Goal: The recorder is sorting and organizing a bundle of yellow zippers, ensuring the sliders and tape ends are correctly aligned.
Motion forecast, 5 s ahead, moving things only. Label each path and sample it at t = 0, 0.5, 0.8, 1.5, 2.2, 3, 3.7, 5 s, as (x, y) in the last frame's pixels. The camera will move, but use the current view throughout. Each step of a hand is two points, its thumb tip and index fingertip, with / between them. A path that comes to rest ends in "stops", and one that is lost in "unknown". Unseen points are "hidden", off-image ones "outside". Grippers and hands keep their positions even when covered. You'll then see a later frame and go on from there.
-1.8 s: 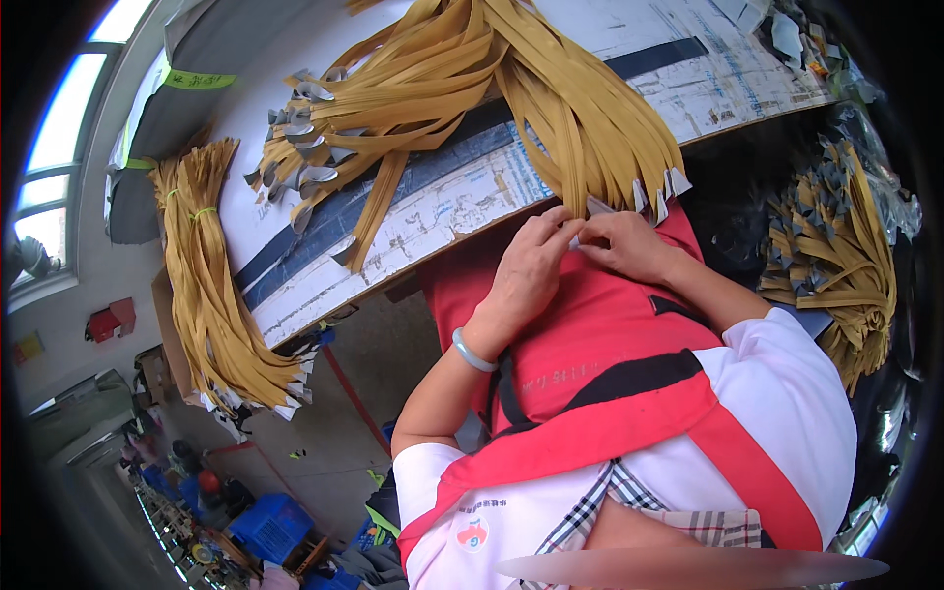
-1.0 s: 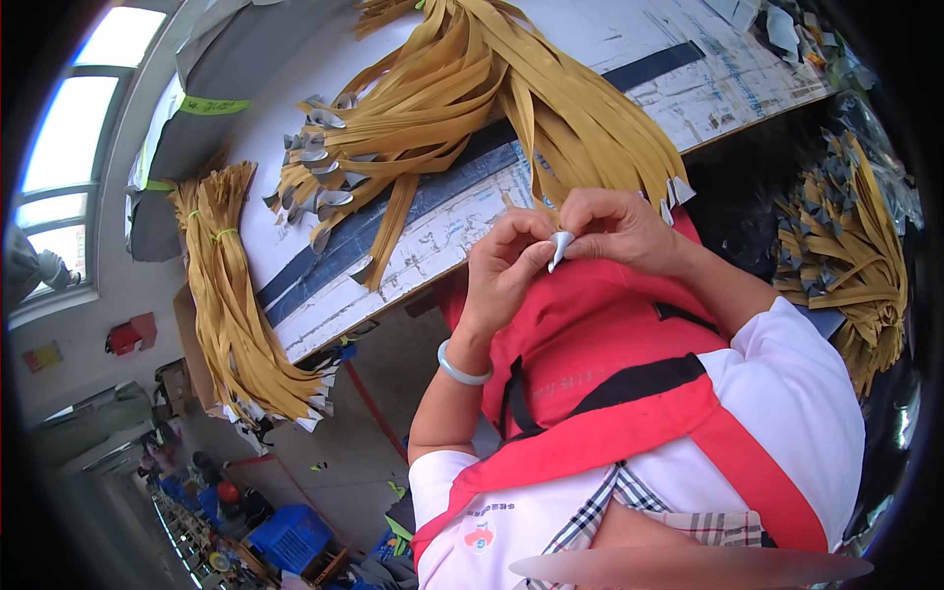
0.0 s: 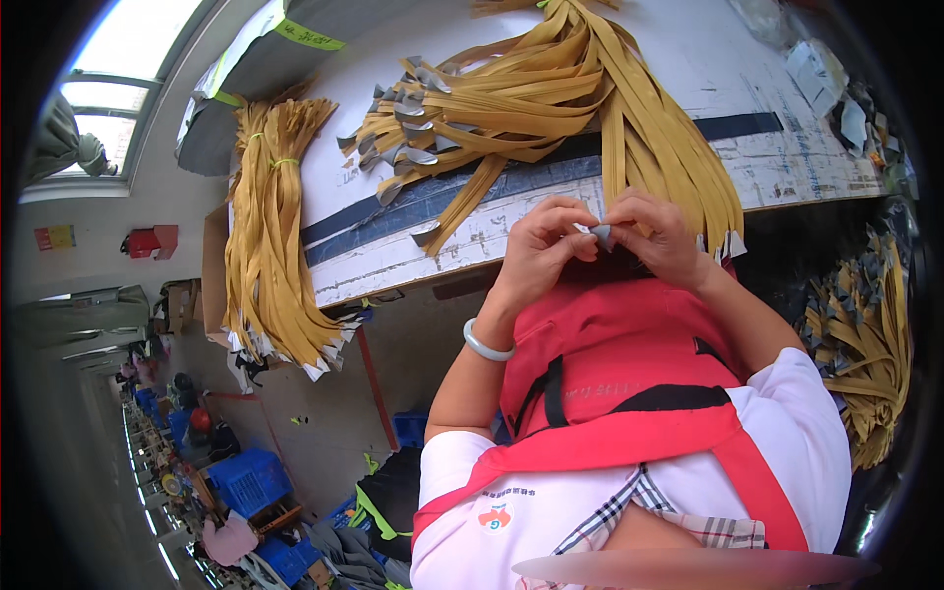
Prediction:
yellow zipper with grey end tab: hidden hidden (637, 166) (626, 146) (617, 154) (626, 147) (622, 148) hidden
left hand: (594, 240)/(598, 218) (563, 232)/(551, 238) (481, 209)/(480, 202) (612, 263)/(606, 231) (601, 262)/(595, 254) (599, 257)/(591, 263) (595, 242)/(584, 229) (539, 240)/(541, 233)
right hand: (615, 225)/(614, 221) (632, 219)/(636, 229) (662, 268)/(655, 263) (620, 232)/(623, 234) (610, 248)/(611, 250) (606, 218)/(611, 210) (598, 235)/(602, 235) (646, 275)/(647, 272)

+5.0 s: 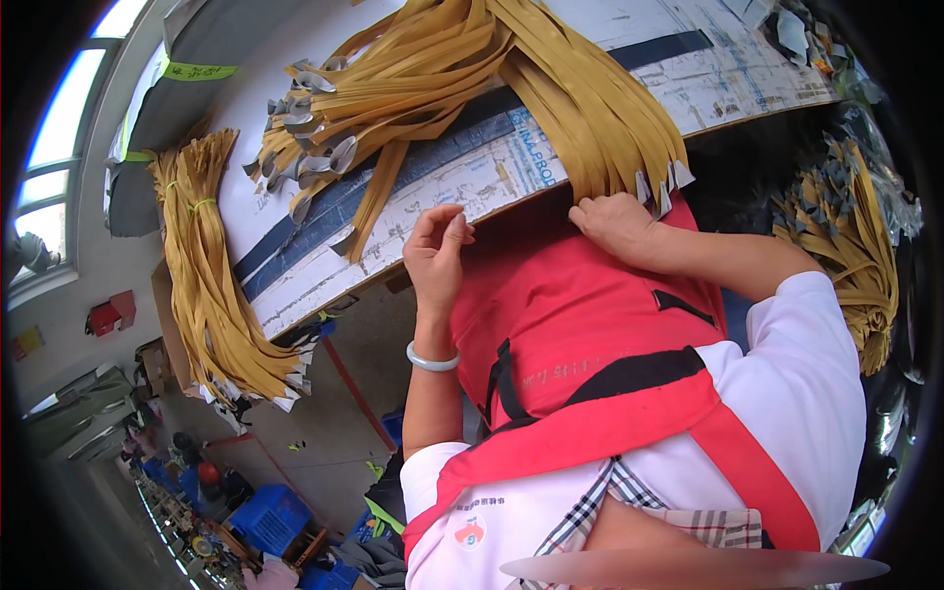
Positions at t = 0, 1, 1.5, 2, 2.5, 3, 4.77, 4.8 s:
yellow zipper with grey end tab: (549, 118) (529, 106) (526, 109) (530, 124) (447, 133) stops
yellow zipper with grey end tab: hidden hidden hidden hidden (557, 124) (525, 132) (512, 130) (475, 132)
left hand: (457, 220)/(458, 212) (520, 216)/(516, 215) (503, 209)/(499, 197) (498, 222)/(492, 224) (484, 228)/(485, 220) (541, 251)/(531, 243) (500, 234)/(499, 224) (494, 232)/(492, 219)
right hand: (586, 226)/(587, 223) (535, 223)/(546, 209) (530, 199)/(530, 198) (558, 186)/(567, 199) (597, 229)/(596, 224) (558, 245)/(558, 236) (584, 211)/(583, 206) (586, 212)/(585, 208)

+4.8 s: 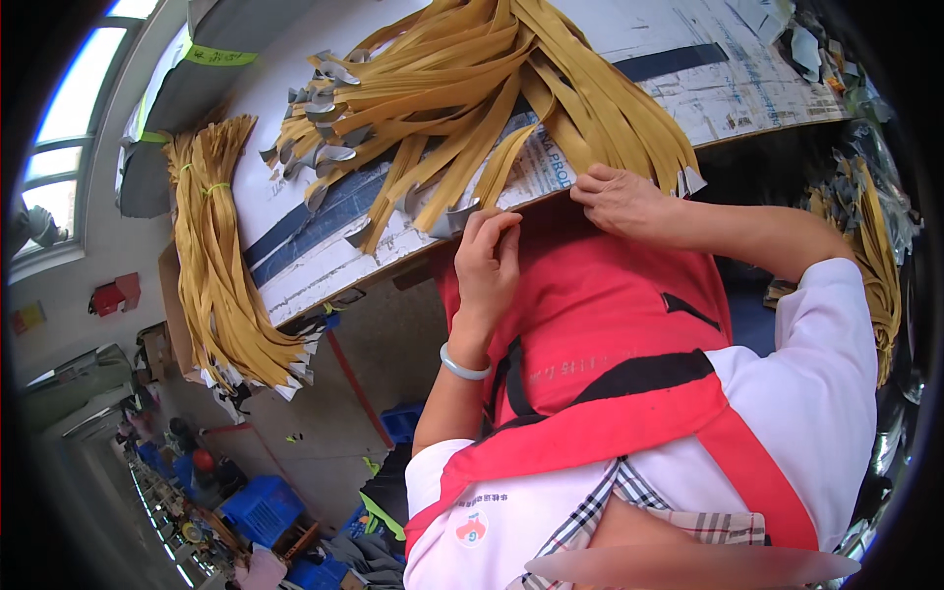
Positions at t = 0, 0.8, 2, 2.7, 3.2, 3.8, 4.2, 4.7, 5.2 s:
yellow zipper with grey end tab: (568, 125) (536, 104) (527, 110) (528, 109) (525, 113) (465, 126) stops
yellow zipper with grey end tab: hidden (549, 117) (549, 117) (549, 117) (549, 117) (549, 117) (541, 113) (543, 106) (531, 106)
left hand: (508, 228)/(508, 216) (547, 215)/(531, 182) (524, 219)/(521, 209) (509, 198)/(497, 192) (516, 207)/(514, 206) (475, 227)/(473, 214) (578, 220)/(587, 200) (561, 212)/(554, 206) (545, 207)/(543, 193)
right hand: (599, 215)/(598, 211) (547, 192)/(548, 185) (539, 223)/(543, 215) (522, 194)/(530, 192) (534, 179)/(542, 186) (591, 220)/(602, 214) (598, 202)/(601, 196) (579, 201)/(574, 200) (562, 201)/(564, 195)

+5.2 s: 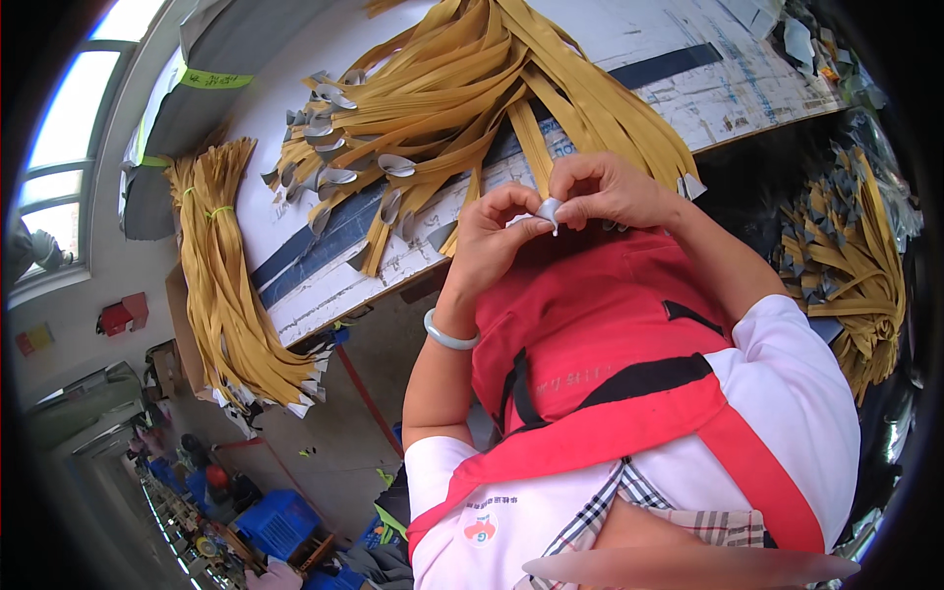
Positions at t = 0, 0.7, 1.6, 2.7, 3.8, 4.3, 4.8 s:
yellow zipper with grey end tab: (527, 127) (528, 129) (456, 141) hidden hidden hidden hidden
yellow zipper with grey end tab: hidden hidden (569, 123) (534, 146) (536, 123) (540, 117) (529, 124)
left hand: (545, 224)/(543, 210) (534, 215)/(529, 205) (378, 228)/(373, 232) (535, 257)/(546, 253) (538, 242)/(534, 233) (525, 222)/(522, 207) (519, 229)/(518, 225)
right hand: (562, 219)/(564, 212) (546, 195)/(549, 198) (612, 178)/(619, 190) (555, 267)/(550, 257) (546, 231)/(546, 229) (538, 188)/(539, 184) (533, 204)/(539, 202)

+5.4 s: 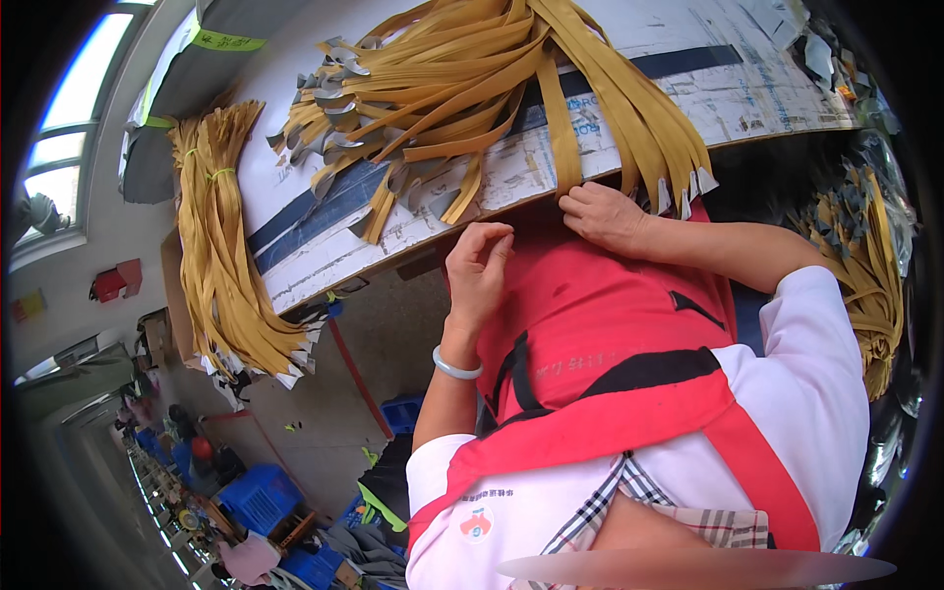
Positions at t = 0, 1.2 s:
left hand: (502, 237)/(504, 232) (556, 233)/(554, 220)
right hand: (577, 228)/(571, 222) (612, 211)/(615, 210)

